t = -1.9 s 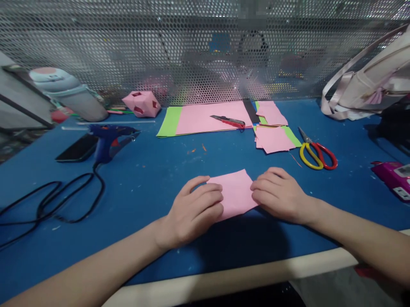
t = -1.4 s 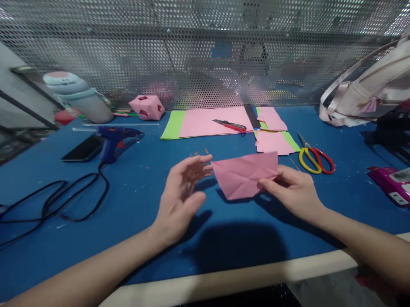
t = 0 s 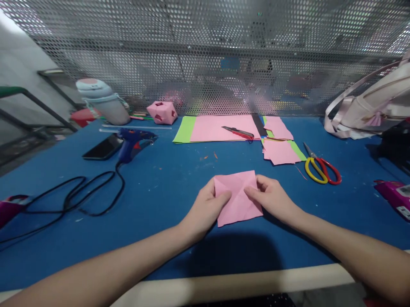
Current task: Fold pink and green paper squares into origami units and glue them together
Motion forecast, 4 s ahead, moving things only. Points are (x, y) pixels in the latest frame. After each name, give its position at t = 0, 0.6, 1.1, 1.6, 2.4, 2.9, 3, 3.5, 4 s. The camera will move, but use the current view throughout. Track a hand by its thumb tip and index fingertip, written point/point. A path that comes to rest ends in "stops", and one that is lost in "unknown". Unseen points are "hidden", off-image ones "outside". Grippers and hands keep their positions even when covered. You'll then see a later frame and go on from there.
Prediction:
creased pink paper square: (238, 198) (239, 199) (239, 201) (242, 201) (240, 197) (236, 191) (236, 192) (234, 194) (237, 188)
left hand: (232, 191)/(234, 180) (233, 198)/(237, 181) (234, 199)/(239, 191) (238, 199)/(239, 184) (225, 211)/(235, 203) (230, 189)/(233, 182) (227, 188)/(230, 185) (221, 183)/(224, 184) (224, 177)/(225, 183)
right hand: (247, 187)/(244, 186) (247, 192)/(244, 189) (246, 191)/(243, 188) (250, 185)/(250, 192) (261, 208)/(247, 201) (250, 185)/(251, 187) (249, 189)/(248, 184) (251, 190)/(245, 182) (251, 178)/(250, 170)

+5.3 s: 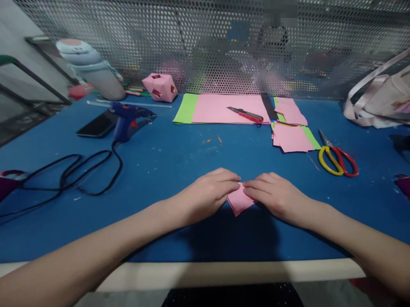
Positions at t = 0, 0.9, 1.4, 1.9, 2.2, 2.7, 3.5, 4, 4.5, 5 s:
creased pink paper square: (240, 200) (241, 200) (244, 194) (249, 193) (254, 170) (246, 193) (254, 191) (254, 193) (257, 201) (258, 201)
left hand: (231, 190)/(243, 191) (227, 212)/(237, 200) (220, 188)/(223, 184) (234, 182)/(239, 182) (232, 174)/(235, 173) (227, 192)/(237, 192) (239, 185)/(236, 189) (235, 191)/(238, 184) (237, 201)/(242, 212) (235, 204)/(232, 212)
right hand: (256, 196)/(244, 193) (254, 206)/(240, 188) (272, 196)/(270, 194) (257, 190)/(261, 156) (267, 174)/(261, 170) (267, 196)/(255, 194) (267, 181)/(261, 181) (268, 182)/(265, 181) (274, 194)/(257, 192) (286, 198)/(274, 194)

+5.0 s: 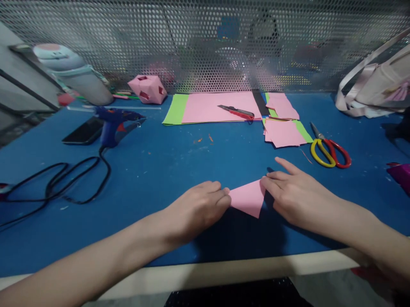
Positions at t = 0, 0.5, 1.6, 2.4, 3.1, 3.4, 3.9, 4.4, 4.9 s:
creased pink paper square: (249, 198) (248, 197) (244, 182) (234, 185) (239, 195) (242, 200) (245, 207) (238, 202) (237, 203)
left hand: (226, 203)/(224, 211) (227, 186)/(232, 188) (228, 169)/(235, 171) (228, 170)/(231, 170) (234, 176)/(239, 179) (240, 184)/(243, 189) (244, 189)/(247, 200) (238, 186)/(242, 192) (237, 186)/(240, 191)
right hand: (277, 194)/(266, 191) (259, 189)/(246, 173) (255, 167)/(251, 166) (248, 173)/(245, 173) (251, 174)/(253, 176) (248, 180)/(253, 182) (247, 185)/(252, 191) (245, 189)/(246, 190) (251, 185)/(241, 186)

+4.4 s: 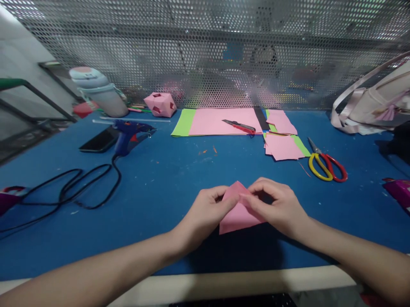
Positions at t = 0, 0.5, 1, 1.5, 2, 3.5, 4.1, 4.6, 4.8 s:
left hand: (240, 196)/(243, 202) (239, 196)/(242, 201) (241, 197)/(241, 205) (238, 199)/(245, 206) (233, 205)/(247, 200) (238, 202)/(244, 206) (239, 203)/(244, 209) (240, 205)/(240, 213) (240, 205)/(240, 212)
right hand: (247, 199)/(248, 200) (252, 196)/(243, 196) (248, 198)/(245, 199) (253, 199)/(239, 202) (256, 205)/(240, 208) (248, 200)/(238, 197) (247, 201)/(243, 205) (247, 206)/(239, 210) (247, 205)/(240, 209)

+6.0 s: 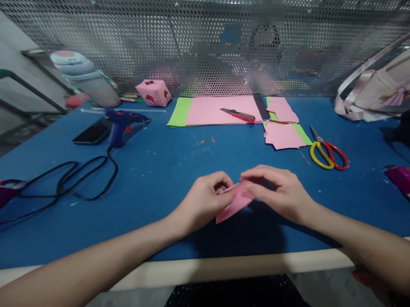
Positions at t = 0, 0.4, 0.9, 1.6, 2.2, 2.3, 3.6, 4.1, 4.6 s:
creased pink paper square: (237, 200) (241, 191) (235, 188) (234, 194) (235, 195) (235, 195) (233, 196) (236, 198) (236, 199)
left hand: (235, 192)/(232, 194) (234, 183)/(227, 185) (233, 178)/(223, 180) (233, 176)/(223, 184) (235, 180)/(227, 185) (234, 182)/(225, 186) (232, 177)/(224, 184) (234, 179)/(226, 187) (234, 179)/(228, 188)
right hand: (248, 188)/(242, 182) (246, 179)/(248, 170) (243, 173)/(245, 177) (241, 183)/(238, 185) (243, 181)/(242, 180) (244, 179)/(243, 180) (242, 183)/(233, 181) (236, 179)/(232, 181) (237, 180)/(234, 184)

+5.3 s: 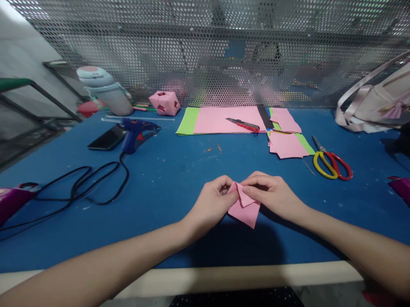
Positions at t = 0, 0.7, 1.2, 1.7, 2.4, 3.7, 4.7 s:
creased pink paper square: (245, 207) (245, 207) (248, 203) (247, 207) (247, 213) (246, 218) (247, 208)
left hand: (240, 191)/(234, 196) (239, 193)/(238, 196) (241, 187)/(243, 194) (243, 191)/(246, 196) (243, 195)/(243, 203) (243, 196)/(242, 206) (242, 194)/(235, 201)
right hand: (246, 189)/(239, 190) (246, 189)/(242, 192) (249, 187)/(243, 189) (251, 192)/(245, 193) (250, 196)/(245, 198) (246, 196)/(242, 198) (247, 193)/(242, 195)

